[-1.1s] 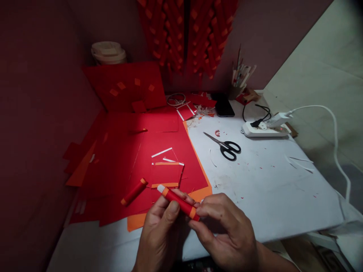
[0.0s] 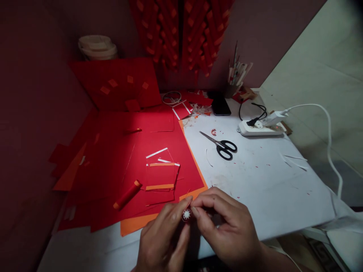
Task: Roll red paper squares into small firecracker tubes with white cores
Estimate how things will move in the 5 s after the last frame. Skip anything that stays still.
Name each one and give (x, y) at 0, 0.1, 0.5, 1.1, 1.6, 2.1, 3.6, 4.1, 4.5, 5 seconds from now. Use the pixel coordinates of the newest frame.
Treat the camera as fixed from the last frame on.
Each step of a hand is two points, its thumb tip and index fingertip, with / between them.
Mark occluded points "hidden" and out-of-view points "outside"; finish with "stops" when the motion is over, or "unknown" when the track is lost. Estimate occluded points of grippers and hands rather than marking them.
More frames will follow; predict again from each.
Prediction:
red paper tube with orange bands: (187, 214) (189, 216) (193, 216) (194, 212) (195, 212) (193, 211) (183, 207) (178, 207) (171, 207) (169, 206)
red marker with white cap: (187, 215) (189, 217) (195, 216) (197, 213) (199, 213) (195, 211) (180, 206) (176, 206) (170, 206) (167, 204)
thin white tape backing strip: hidden hidden hidden hidden hidden hidden (199, 216) (215, 204) (214, 160) (214, 160)
left hand: (183, 225)/(196, 206) (182, 226)/(195, 204) (182, 223)/(197, 201) (184, 220)/(200, 198) (185, 222)/(200, 201) (185, 219)/(198, 197) (187, 214)/(186, 195) (183, 210)/(183, 201) (173, 201)/(174, 193) (175, 199)/(171, 193)
right hand: (198, 208)/(191, 212) (198, 209)/(192, 213) (202, 207)/(195, 213) (203, 203)/(195, 210) (204, 202)/(195, 208) (197, 205)/(194, 208) (208, 223)/(210, 227) (220, 210)/(213, 205) (210, 198)/(207, 199) (178, 230)/(180, 220)

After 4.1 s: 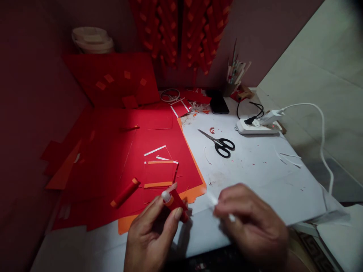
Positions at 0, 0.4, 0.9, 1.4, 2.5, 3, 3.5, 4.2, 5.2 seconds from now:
red paper tube with orange bands: (177, 205) (170, 204) (168, 203) (169, 207) (177, 211) (180, 210) (182, 203) (183, 207) (183, 209)
red marker with white cap: (175, 203) (169, 204) (166, 202) (166, 205) (174, 210) (177, 209) (179, 203) (181, 205) (181, 207)
thin white tape backing strip: (214, 200) (213, 158) stops
left hand: (182, 208)/(182, 198) (172, 198)/(173, 191) (174, 196)/(169, 190) (175, 201)/(168, 193) (172, 215)/(170, 198) (175, 211)/(174, 199) (179, 201)/(175, 198) (178, 198)/(177, 193) (180, 197)/(180, 185)
right hand: (219, 207)/(212, 202) (209, 195)/(206, 196) (177, 227)/(179, 218) (180, 226)/(177, 220) (187, 220)/(184, 218) (189, 219)/(185, 215) (193, 212)/(185, 204) (187, 204)/(184, 218) (185, 206)/(179, 222)

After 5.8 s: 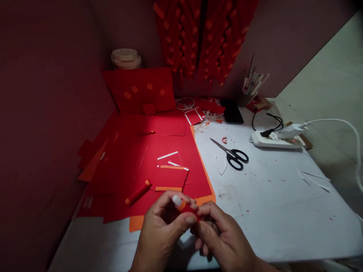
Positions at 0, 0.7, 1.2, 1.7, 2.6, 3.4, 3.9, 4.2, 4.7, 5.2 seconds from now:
red paper tube with orange bands: (191, 214) (193, 213) (194, 211) (194, 207) (193, 216) (192, 213) (192, 210) (194, 212) (193, 213) (198, 211)
red marker with white cap: (189, 212) (192, 211) (192, 210) (193, 205) (192, 213) (191, 211) (191, 209) (193, 211) (192, 212) (196, 210)
left hand: (194, 214)/(188, 205) (192, 207)/(189, 203) (190, 205)/(189, 202) (200, 211)/(198, 202) (193, 208)/(201, 203) (191, 209)/(194, 205) (197, 212)/(196, 203) (199, 212)/(196, 208) (193, 212)/(189, 207) (188, 206)/(187, 197)
right hand: (195, 220)/(193, 224) (194, 221)/(195, 227) (196, 223)/(197, 226) (191, 219)/(196, 227) (197, 220)/(191, 247) (196, 225)/(200, 242) (196, 224)/(198, 242) (196, 224)/(201, 242) (196, 225)/(189, 219) (201, 222)/(194, 213)

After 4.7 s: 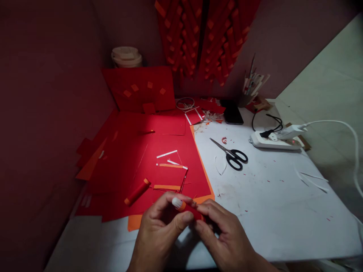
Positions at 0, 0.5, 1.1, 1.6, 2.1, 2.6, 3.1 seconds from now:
red paper tube with orange bands: (192, 212) (197, 211) (199, 205) (190, 204) (192, 205) (191, 210) (197, 205)
red marker with white cap: (191, 212) (195, 209) (197, 204) (188, 203) (190, 204) (189, 210) (195, 204)
left hand: (192, 211)/(188, 206) (187, 206)/(186, 196) (193, 207)/(189, 185) (186, 198)/(189, 195) (183, 197)/(175, 188) (189, 204)/(183, 203) (182, 198)/(176, 190)
right hand: (195, 224)/(188, 218) (200, 221)/(193, 213) (204, 217)/(202, 204) (202, 222)/(198, 209) (203, 221)/(199, 208) (206, 221)/(198, 213) (205, 216)/(201, 207)

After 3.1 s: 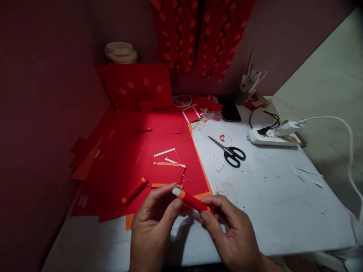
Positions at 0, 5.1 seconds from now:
red paper square with orange and white strips: (166, 175) (149, 168)
left hand: (180, 196)/(173, 189) (131, 167)/(133, 166)

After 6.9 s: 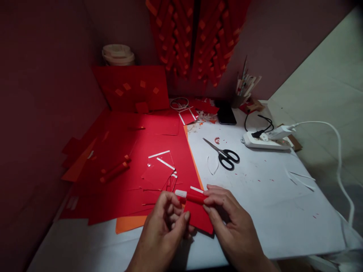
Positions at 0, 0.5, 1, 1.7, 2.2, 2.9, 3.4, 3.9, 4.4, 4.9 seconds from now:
red marker with white cap: (196, 198) (202, 205) (199, 215) (198, 222) (198, 226) (198, 222) (200, 221) hidden hidden hidden
left hand: (190, 209)/(182, 210) (193, 226)/(197, 220) (186, 223)/(194, 225) (190, 227)/(195, 230) (190, 231)/(195, 225) (192, 220)/(193, 227) (191, 215)/(191, 228) (190, 215)/(192, 228) (191, 222)/(197, 220) (189, 225)/(197, 223)
right hand: (213, 206)/(205, 206) (216, 213)/(207, 208) (216, 220)/(201, 215) (210, 228)/(204, 224) (208, 227)/(202, 226) (207, 225)/(200, 226) (211, 224)/(207, 228) (212, 232)/(201, 229) (208, 228)/(198, 227) (209, 222)/(199, 224)

